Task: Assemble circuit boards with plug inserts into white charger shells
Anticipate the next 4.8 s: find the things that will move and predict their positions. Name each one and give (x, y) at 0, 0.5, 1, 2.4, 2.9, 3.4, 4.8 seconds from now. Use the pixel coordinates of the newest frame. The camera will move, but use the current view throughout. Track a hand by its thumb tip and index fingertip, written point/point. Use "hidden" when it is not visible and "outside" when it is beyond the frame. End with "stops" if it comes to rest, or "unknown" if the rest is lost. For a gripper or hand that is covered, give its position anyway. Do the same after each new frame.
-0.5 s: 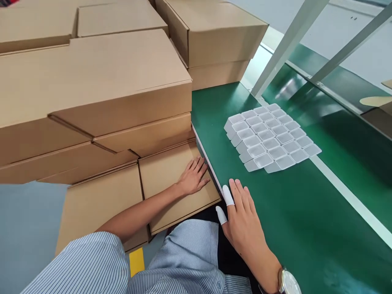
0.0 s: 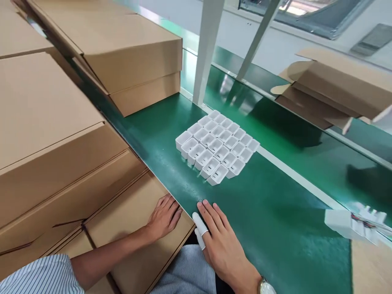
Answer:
left hand: (178, 209)/(182, 204) (183, 225)/(186, 210) (187, 244)/(191, 227) unknown
right hand: (200, 232)/(194, 217) (234, 244)/(224, 234) (270, 253)/(257, 243) unknown

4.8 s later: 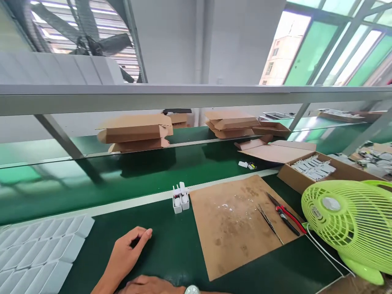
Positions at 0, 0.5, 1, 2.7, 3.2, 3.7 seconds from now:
white charger shell: (55, 276) (55, 276) (55, 276) (142, 235) (134, 238) (138, 235)
circuit board with plug insert: (247, 165) (247, 165) (247, 165) hidden hidden (199, 226)
left hand: (152, 231)/(149, 240) (153, 232)/(150, 244) (157, 235)/(155, 244) (144, 255)/(136, 216) (129, 269)/(134, 218) (141, 256)/(137, 221)

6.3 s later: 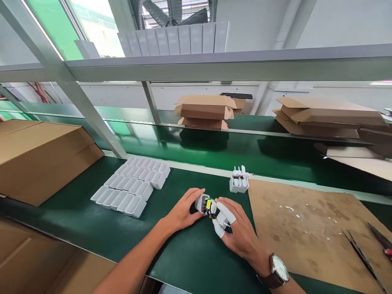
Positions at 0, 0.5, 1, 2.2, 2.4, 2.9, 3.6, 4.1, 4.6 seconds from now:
white charger shell: (202, 204) (202, 204) (203, 205) (212, 209) (206, 209) (206, 204) (203, 206) (203, 206) (207, 205)
circuit board with plug insert: (212, 207) (212, 206) (212, 206) (208, 207) (203, 202) (203, 199) (201, 203) (201, 202) (208, 192)
left hand: (203, 210)/(205, 190) (202, 209)/(207, 193) (203, 211)/(207, 193) (206, 213)/(211, 197) (204, 207)/(208, 192) (205, 209)/(197, 181) (204, 206)/(202, 198) (204, 206)/(201, 199) (208, 211)/(203, 190)
right hand: (222, 217)/(217, 203) (222, 217)/(216, 201) (222, 215)/(217, 199) (225, 211)/(216, 200) (216, 214)/(208, 203) (217, 207)/(208, 199) (215, 210)/(209, 201) (214, 212)/(207, 204) (215, 203)/(208, 199)

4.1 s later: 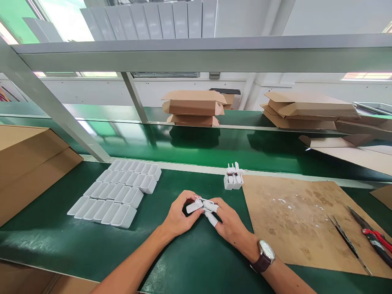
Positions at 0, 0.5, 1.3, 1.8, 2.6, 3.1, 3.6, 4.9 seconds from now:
white charger shell: (198, 208) (202, 209) (205, 209) (204, 209) (205, 210) (198, 202) (202, 192) (221, 182)
circuit board with plug insert: (195, 205) (202, 194) (203, 194) (203, 194) (204, 193) (202, 193) (199, 183) (220, 170)
white charger shell: (148, 184) (148, 184) (148, 184) (148, 184) (148, 184) (148, 184) (148, 184) (174, 186)
left hand: (199, 209)/(195, 201) (204, 214)/(197, 192) (202, 213)/(200, 195) (203, 214)/(197, 206) (203, 215)/(200, 198) (198, 208)/(193, 191) (205, 196)/(197, 180) (171, 191)/(175, 193)
right hand: (210, 213)/(202, 206) (211, 205)/(203, 201) (210, 206)/(203, 205) (211, 206)/(204, 204) (209, 206)/(203, 204) (214, 205)/(211, 199) (244, 181)/(246, 172) (214, 207)/(206, 202)

